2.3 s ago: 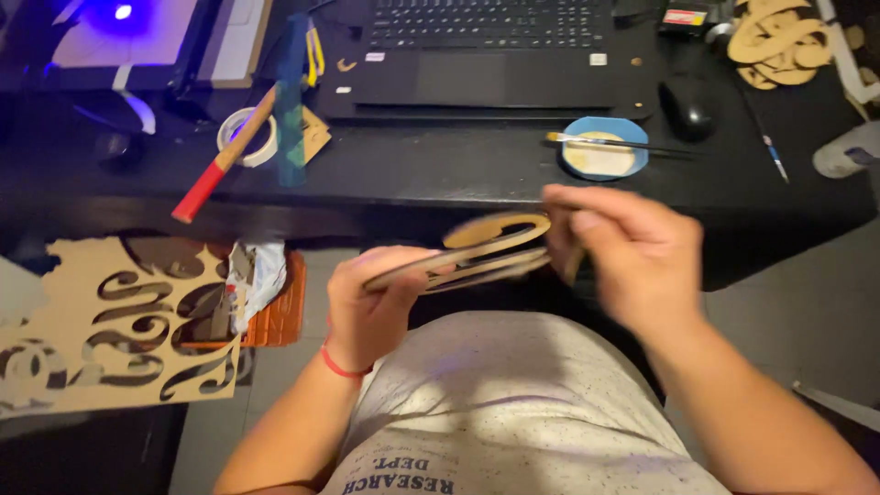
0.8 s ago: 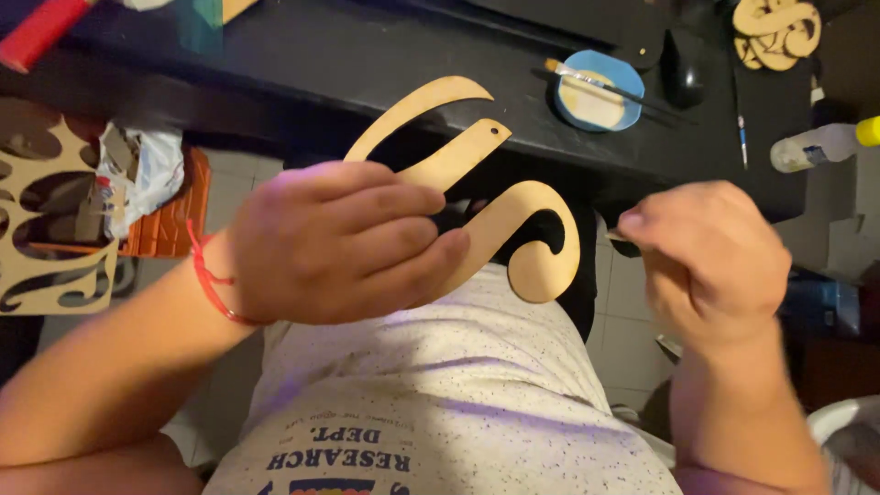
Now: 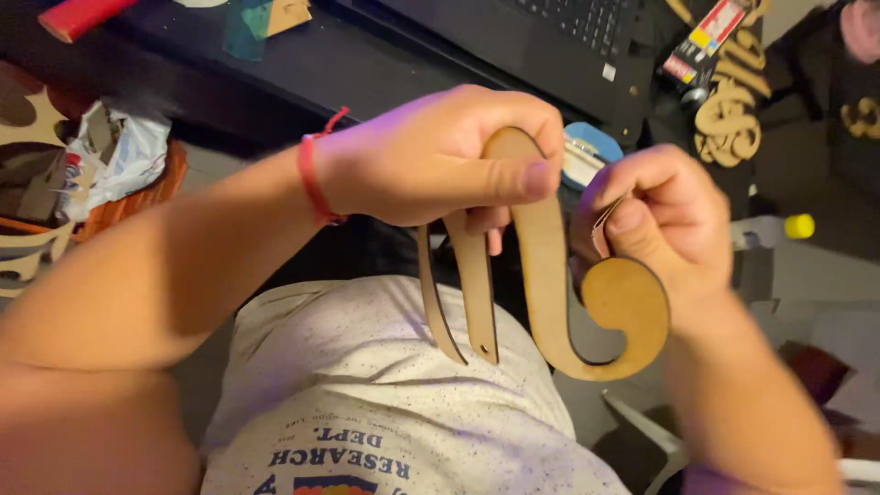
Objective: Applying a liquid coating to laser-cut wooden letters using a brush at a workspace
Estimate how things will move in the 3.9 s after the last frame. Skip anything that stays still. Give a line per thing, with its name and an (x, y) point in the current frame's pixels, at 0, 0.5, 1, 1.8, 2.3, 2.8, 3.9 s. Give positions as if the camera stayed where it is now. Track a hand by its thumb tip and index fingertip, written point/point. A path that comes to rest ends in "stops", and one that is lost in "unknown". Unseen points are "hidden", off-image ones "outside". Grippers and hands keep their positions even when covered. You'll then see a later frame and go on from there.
wooden cursive letter M: (523, 254) (528, 249) (512, 233) (520, 218) (526, 209) (521, 199) (521, 187)
folded sandpaper strip: (602, 231) (586, 251) (568, 310) (627, 291) (671, 277) (601, 299) hidden
left hand: (556, 178)/(535, 186) (558, 163)/(547, 173) (545, 157)/(521, 163) (560, 323)/(534, 303) (511, 337)/(531, 324) (536, 313)/(538, 298) (548, 296)/(501, 289)
right hand: (616, 214)/(606, 202) (561, 287)/(589, 226) (575, 280)/(570, 286) (583, 303)/(619, 317) (664, 282)/(686, 250) (605, 235)/(623, 248) (598, 285)/(584, 267)

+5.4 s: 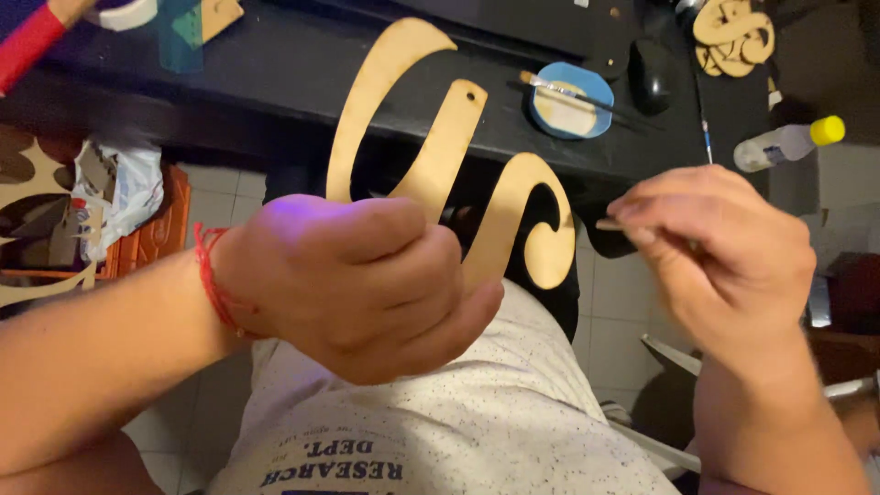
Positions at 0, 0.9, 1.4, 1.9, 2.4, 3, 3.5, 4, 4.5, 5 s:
wooden cursive letter M: (437, 172) (459, 174) (462, 165) (427, 166) (440, 210) (434, 224) (427, 201) (445, 218) (439, 214) (467, 191)
folded sandpaper strip: (612, 224) (590, 284) (633, 287) (673, 243) (590, 199) (624, 194) (640, 245) (603, 251) (568, 247) (625, 303)
left hand: (463, 300)/(488, 280) (503, 293)/(486, 278) (506, 296)/(521, 274) (458, 292)/(477, 273) (467, 299)/(463, 291) (445, 346)/(475, 329) (457, 313)/(467, 299) (472, 318)/(474, 292) (469, 302)/(472, 298) (529, 301)/(501, 294)
right hand: (635, 215)/(624, 230) (560, 193)/(573, 207) (596, 191)/(604, 198) (670, 177)/(676, 174) (589, 286)/(574, 290) (600, 279)/(580, 297) (666, 259)/(659, 270) (602, 248)/(598, 242) (565, 231)/(573, 241) (571, 205)/(554, 195)

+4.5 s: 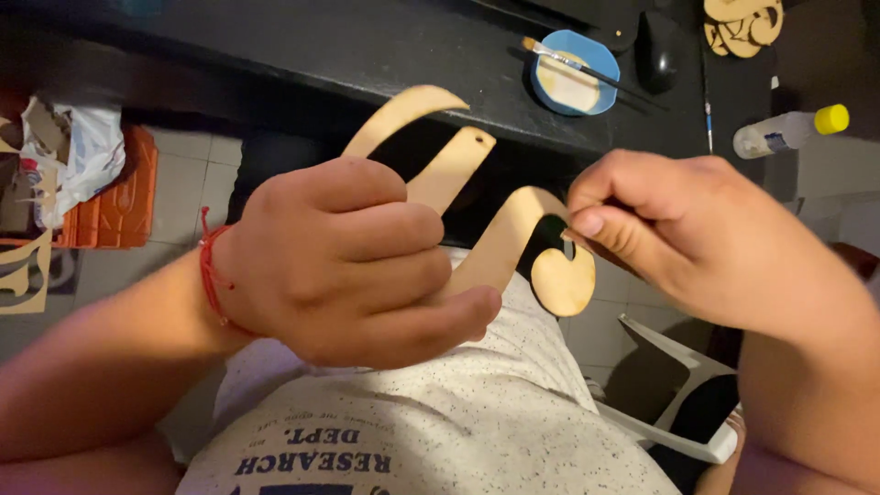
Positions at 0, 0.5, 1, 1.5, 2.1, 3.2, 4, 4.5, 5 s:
wooden cursive letter M: (447, 199) (474, 172) (500, 163) (496, 248) (502, 162) (532, 123) (596, 119) (588, 133) (553, 152)
folded sandpaper strip: (577, 238) (634, 299) (736, 269) (634, 265) (533, 261) (529, 265) (526, 264) (520, 276) (563, 303)
left hand: (479, 302)/(482, 297) (541, 300)/(508, 290) (452, 131)/(471, 112) (471, 151)/(489, 142) (498, 43)/(538, 34) outside (463, 71)/(504, 5) (484, 95)/outside outside
right hand: (576, 220)/(583, 231) (582, 191)/(564, 180) (777, 206)/(825, 147) (637, 194)/(642, 184) (541, 273)/(511, 244) (527, 234)/(497, 240) (546, 222)/(519, 247) (535, 232)/(522, 267) (579, 259)/(546, 282)

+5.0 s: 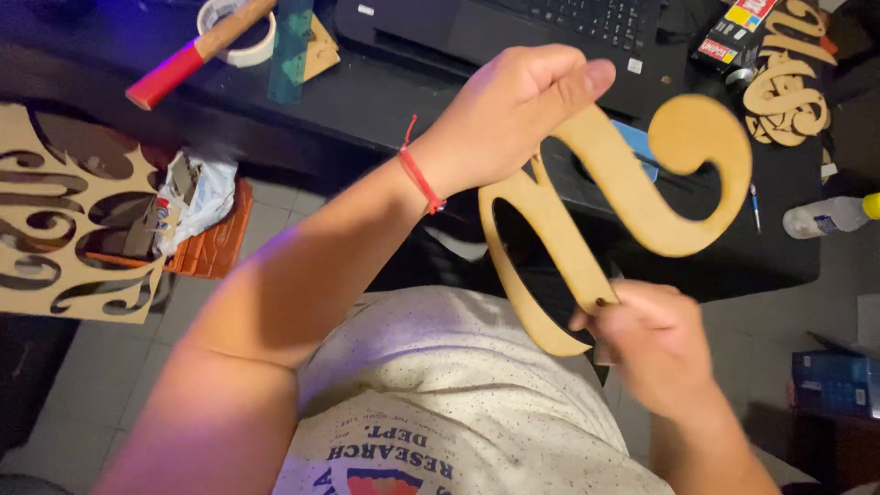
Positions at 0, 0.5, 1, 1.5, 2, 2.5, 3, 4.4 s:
wooden cursive letter M: (591, 213) (624, 220) (600, 237) (619, 233) (601, 211) (587, 191) (567, 192) (564, 193)
folded sandpaper strip: (600, 344) (564, 312) (532, 284) (543, 264) (539, 261) (549, 271) (521, 256) (530, 300)
left hand: (608, 67)/(545, 107) (621, 61)/(589, 112) (621, 98)/(599, 132) (608, 85)/(659, 106) (558, 58)/(581, 98) (558, 67)/(582, 132) (557, 74)/(568, 137) (562, 66)/(578, 119)
right hand: (614, 303)/(585, 326) (569, 229)/(576, 231) (546, 280)/(547, 270) (551, 229)/(549, 244) (537, 294)/(537, 254) (560, 258)/(562, 216) (546, 256)/(531, 237) (529, 318)/(524, 296)

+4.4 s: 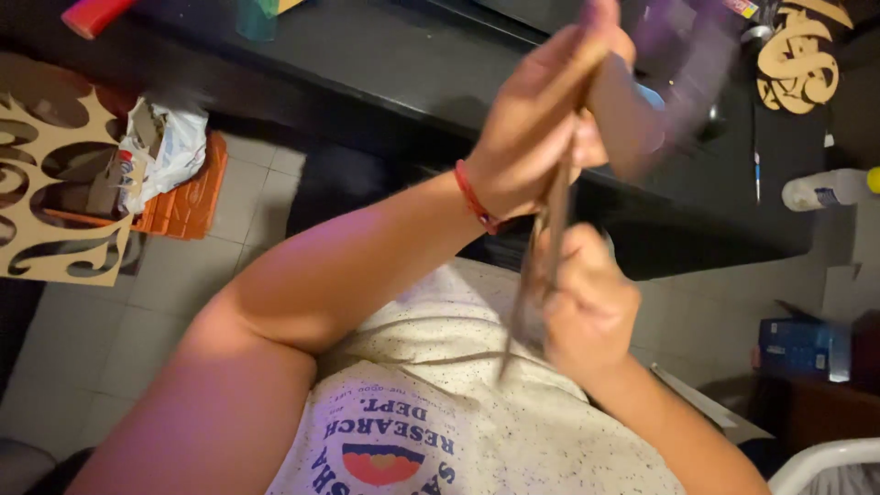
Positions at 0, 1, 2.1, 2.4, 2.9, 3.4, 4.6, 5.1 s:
wooden cursive letter M: (584, 165) (610, 77) (546, 189) (431, 185) (432, 205) (447, 230) (478, 255) (484, 249)
folded sandpaper strip: (539, 282) (566, 337) (632, 263) (698, 200) (695, 174) stops
black-handled paintbrush: (654, 127) (654, 127) (654, 127) (654, 127) (656, 122) (764, 85) (740, 96) (764, 139)
left hand: (599, 10)/(606, 79) outside (610, 59)/(534, 86) (427, 85)/(428, 108) (432, 113)/(427, 135) (413, 170)/(422, 165) (434, 228)/(435, 216) (442, 216)/(463, 224)
right hand: (535, 299)/(529, 275) (570, 341)/(533, 331) (586, 254)/(593, 248) (705, 216)/(703, 202) (655, 146)/(668, 110) (751, 100)/(780, 59) (694, 97)/(694, 112) (766, 130)/(764, 143)

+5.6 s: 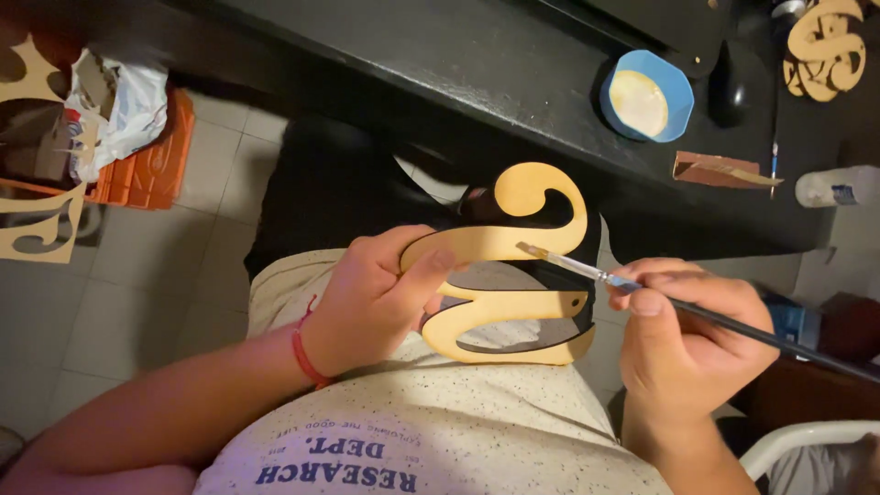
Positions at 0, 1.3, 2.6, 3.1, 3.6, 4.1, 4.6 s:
wooden cursive letter M: (498, 268) (555, 229) (552, 226) (541, 239) (549, 258) (546, 266) (549, 272)
black-handled paintbrush: (701, 313) (584, 380) (593, 367) (784, 327) (837, 284) (844, 300) (865, 261)
left hand: (450, 250)/(454, 280) (495, 289)/(497, 279) (499, 275)/(489, 284) (484, 279)/(479, 272) (490, 283)/(485, 286) (487, 284)/(479, 290) (489, 293)/(483, 304)
right hand: (642, 288)/(658, 289) (557, 309)/(570, 323) (553, 315)/(566, 320) (686, 273)/(695, 263) (726, 237)/(742, 253) (729, 270)/(754, 265) (734, 243)/(754, 244)

